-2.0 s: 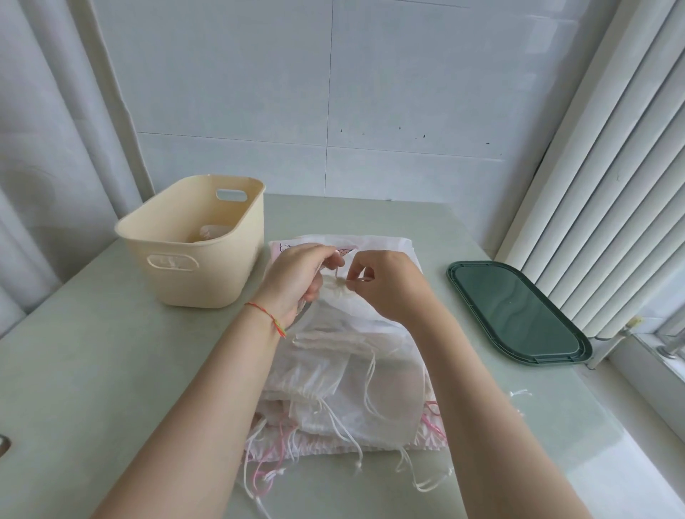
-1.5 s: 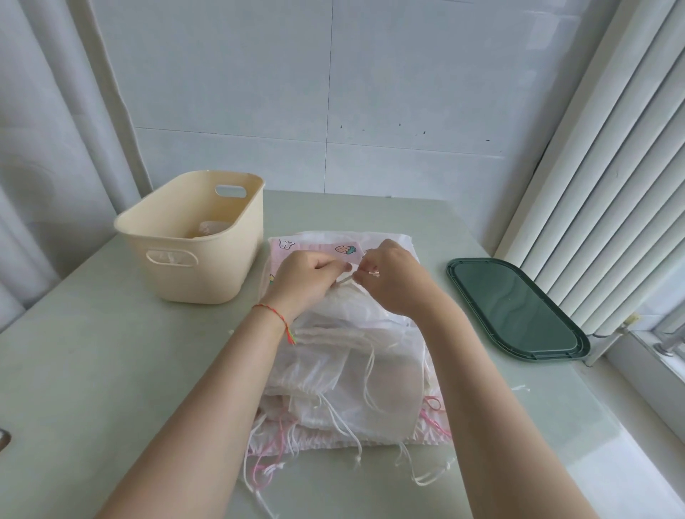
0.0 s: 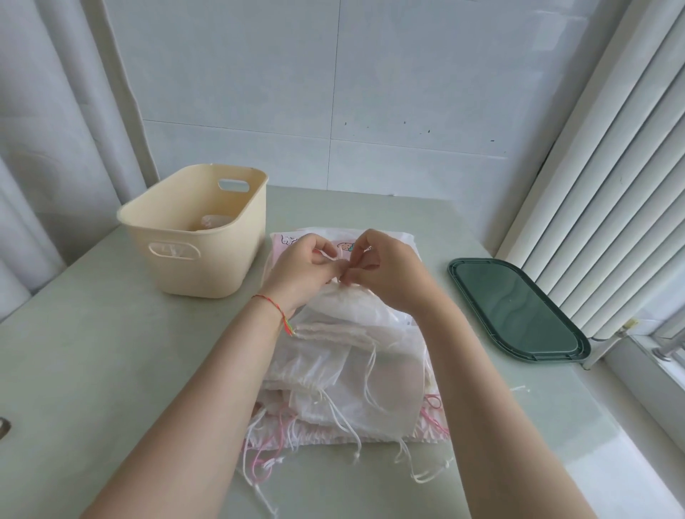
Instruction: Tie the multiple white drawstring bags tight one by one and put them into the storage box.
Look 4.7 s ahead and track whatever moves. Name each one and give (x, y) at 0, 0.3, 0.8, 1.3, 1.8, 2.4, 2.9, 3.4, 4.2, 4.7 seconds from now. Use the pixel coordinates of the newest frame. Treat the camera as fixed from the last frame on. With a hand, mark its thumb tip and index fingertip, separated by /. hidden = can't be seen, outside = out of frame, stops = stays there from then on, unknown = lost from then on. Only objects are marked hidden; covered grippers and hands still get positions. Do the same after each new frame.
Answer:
small white drawstring bag: (349, 303) (346, 303) (346, 295) (355, 296) (351, 293) (351, 300) (367, 290) (354, 295) (341, 285) (345, 282)
left hand: (351, 261)/(336, 256) (351, 263)/(336, 266) (353, 261)/(351, 249) (350, 260)/(342, 251) (329, 253)/(355, 245) (344, 264)/(347, 268) (343, 271)/(338, 279) (338, 269)/(337, 265) (335, 269)/(336, 269) (336, 293)/(315, 289)
right hand: (348, 278)/(357, 263) (351, 270)/(354, 264) (352, 255)/(350, 253) (357, 257)/(354, 266) (359, 270)/(360, 270) (357, 274)/(347, 271) (392, 253)/(385, 260) (374, 253)/(368, 254) (357, 284)/(356, 270) (353, 301)/(366, 267)

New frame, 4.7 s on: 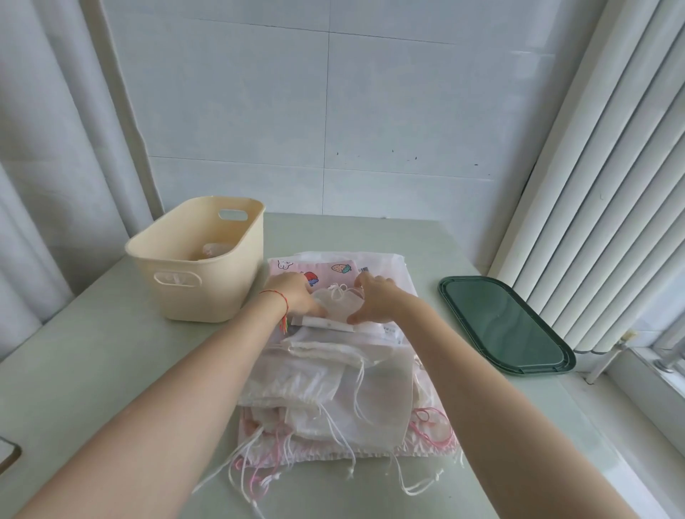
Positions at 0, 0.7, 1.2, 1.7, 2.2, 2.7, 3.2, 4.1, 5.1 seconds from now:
small white drawstring bag: (338, 303) (339, 280) (312, 253) (205, 188) (191, 259) (217, 254) stops
white drawstring bag with label: (338, 338) (338, 338) (338, 338) (338, 338) (338, 338) (338, 338) (322, 323) (336, 297) (351, 305)
cream plastic storage box: (200, 261) (200, 261) (200, 261) (211, 270) (212, 270) (205, 265) stops
left hand: (330, 313)/(310, 310) (328, 291)/(324, 270) (270, 243)/(258, 216) (130, 234)/(141, 227) (145, 253)/(159, 237) (155, 233)/(145, 209) (313, 292)/(314, 302) (287, 269)/(295, 280) (296, 245)/(312, 251)
right hand: (347, 321)/(358, 288) (342, 301)/(361, 259) (310, 233)/(319, 217) (241, 183)/(240, 190) (217, 255)/(218, 252) (261, 211)/(249, 214) (343, 359)/(354, 345) (377, 276)/(372, 277) (379, 238)/(373, 253)

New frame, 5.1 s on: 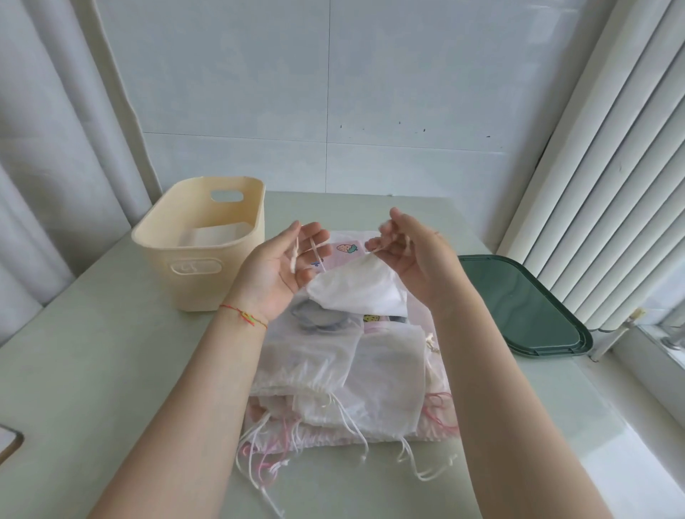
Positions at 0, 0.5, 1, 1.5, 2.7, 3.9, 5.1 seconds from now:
white drawstring bag with label: (359, 287) (362, 296) (357, 298) (361, 299) (348, 306) (347, 300) (363, 302)
left hand: (300, 224)/(318, 230) (301, 249)/(320, 256) (326, 231)/(339, 264) (334, 263)/(340, 267) (341, 267)/(351, 277) (327, 252)/(337, 259) (343, 262)/(346, 255)
right hand: (389, 215)/(383, 232) (387, 246)/(371, 255) (336, 262)/(331, 246) (392, 217)/(386, 225) (342, 245)/(353, 265) (343, 270)/(341, 274) (344, 268)/(342, 256)

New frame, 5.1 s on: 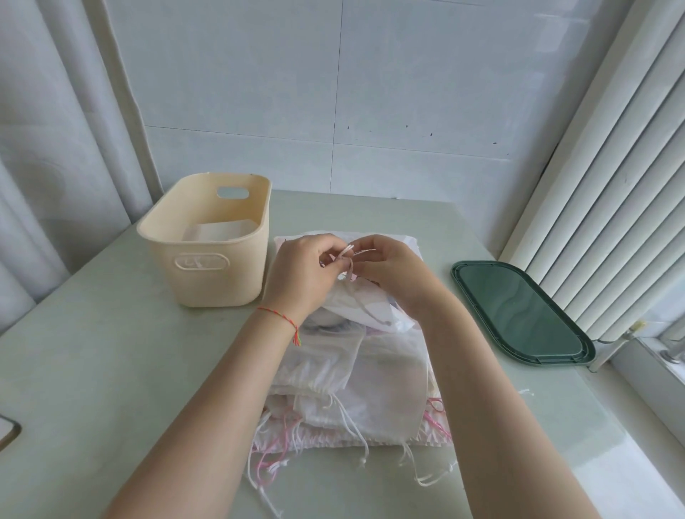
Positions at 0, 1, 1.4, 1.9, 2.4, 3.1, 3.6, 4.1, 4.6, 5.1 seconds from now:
white drawstring bag with label: (364, 304) (363, 282) (361, 282) (355, 290) (368, 294) (370, 293) (354, 295) (353, 294) (367, 299) (364, 302)
left hand: (348, 263)/(351, 256) (329, 254)/(317, 264) (315, 257)/(310, 265) (329, 254)/(322, 259) (348, 255)/(347, 288) (335, 262)/(342, 271) (334, 253)/(332, 272) (345, 260)/(350, 259) (355, 271)/(347, 287) (336, 263)/(344, 274)
right hand: (348, 269)/(347, 257) (365, 220)/(352, 246) (382, 214)/(409, 245) (347, 275)/(352, 252) (354, 270)/(356, 269) (358, 259)/(358, 259) (362, 276)/(366, 277) (355, 269)/(356, 273) (361, 231)/(344, 224) (351, 266)/(347, 264)

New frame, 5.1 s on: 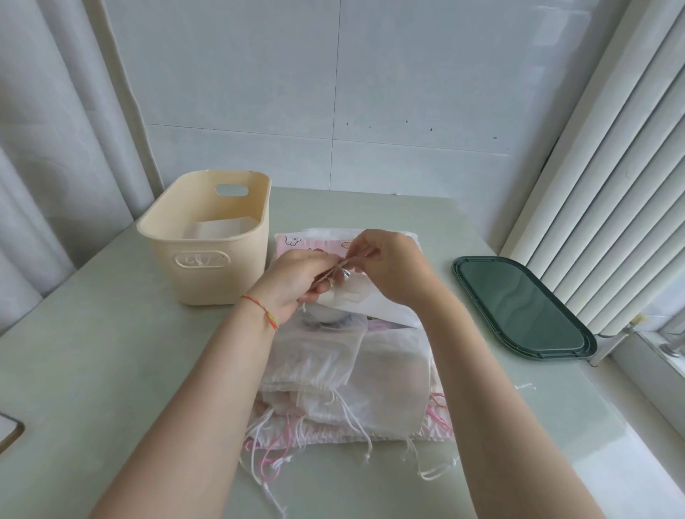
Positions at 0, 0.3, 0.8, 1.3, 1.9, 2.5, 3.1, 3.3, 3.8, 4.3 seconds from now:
white drawstring bag with label: (366, 297) (367, 297) (364, 298) (359, 289) (357, 295) (366, 305) (364, 303) (369, 301) (373, 290) (360, 284)
left hand: (338, 259)/(346, 270) (331, 255)/(340, 257) (341, 253)/(329, 254) (345, 256)/(343, 255) (337, 262)/(335, 259) (357, 258)/(358, 250) (341, 266)/(335, 265) (342, 258)/(327, 276) (357, 282)/(350, 283) (341, 261)/(327, 272)
right hand: (353, 261)/(348, 259) (349, 261)/(355, 255) (344, 267)/(352, 258) (347, 250)/(347, 249) (355, 256)/(348, 256) (353, 255)/(349, 262) (344, 266)/(341, 264) (353, 260)/(349, 257) (385, 241)/(374, 244) (372, 237)/(367, 236)

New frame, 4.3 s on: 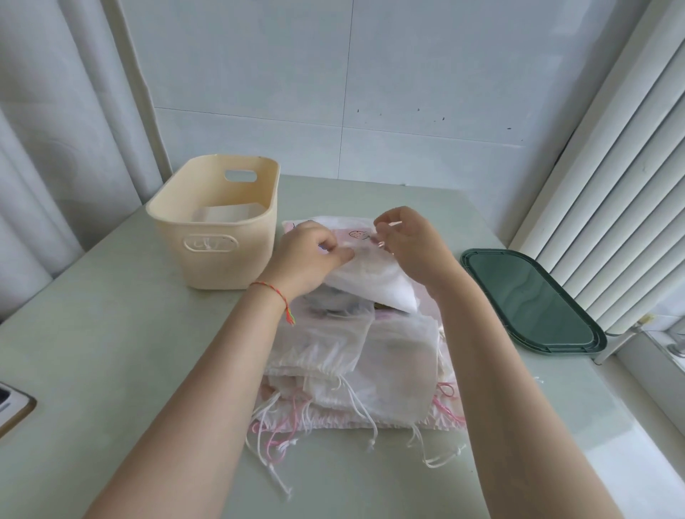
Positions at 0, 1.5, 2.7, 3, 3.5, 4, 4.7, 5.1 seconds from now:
white drawstring bag with label: (368, 273) (348, 284) (231, 140) (203, 172) hidden hidden hidden hidden
white drawstring bag with cable: (322, 329) (322, 329) (322, 329) (322, 329) (322, 329) (322, 329) (360, 279) (375, 286)
cream plastic storage box: (218, 225) (218, 225) (225, 226) (231, 227) (236, 229) (227, 228) stops
left hand: (350, 249)/(335, 259) (332, 291)/(323, 260) (161, 197)/(155, 175) (172, 209)/(173, 186) (164, 205)/(181, 195) (311, 210)/(325, 218) (316, 253)/(320, 244) (386, 328)/(332, 319)
right hand: (382, 225)/(377, 225) (380, 288)/(380, 284) (258, 125)/(256, 127) (236, 178)/(228, 173) (187, 195)/(222, 235) (332, 239)/(346, 254) (400, 246)/(414, 222) (394, 319)/(412, 277)

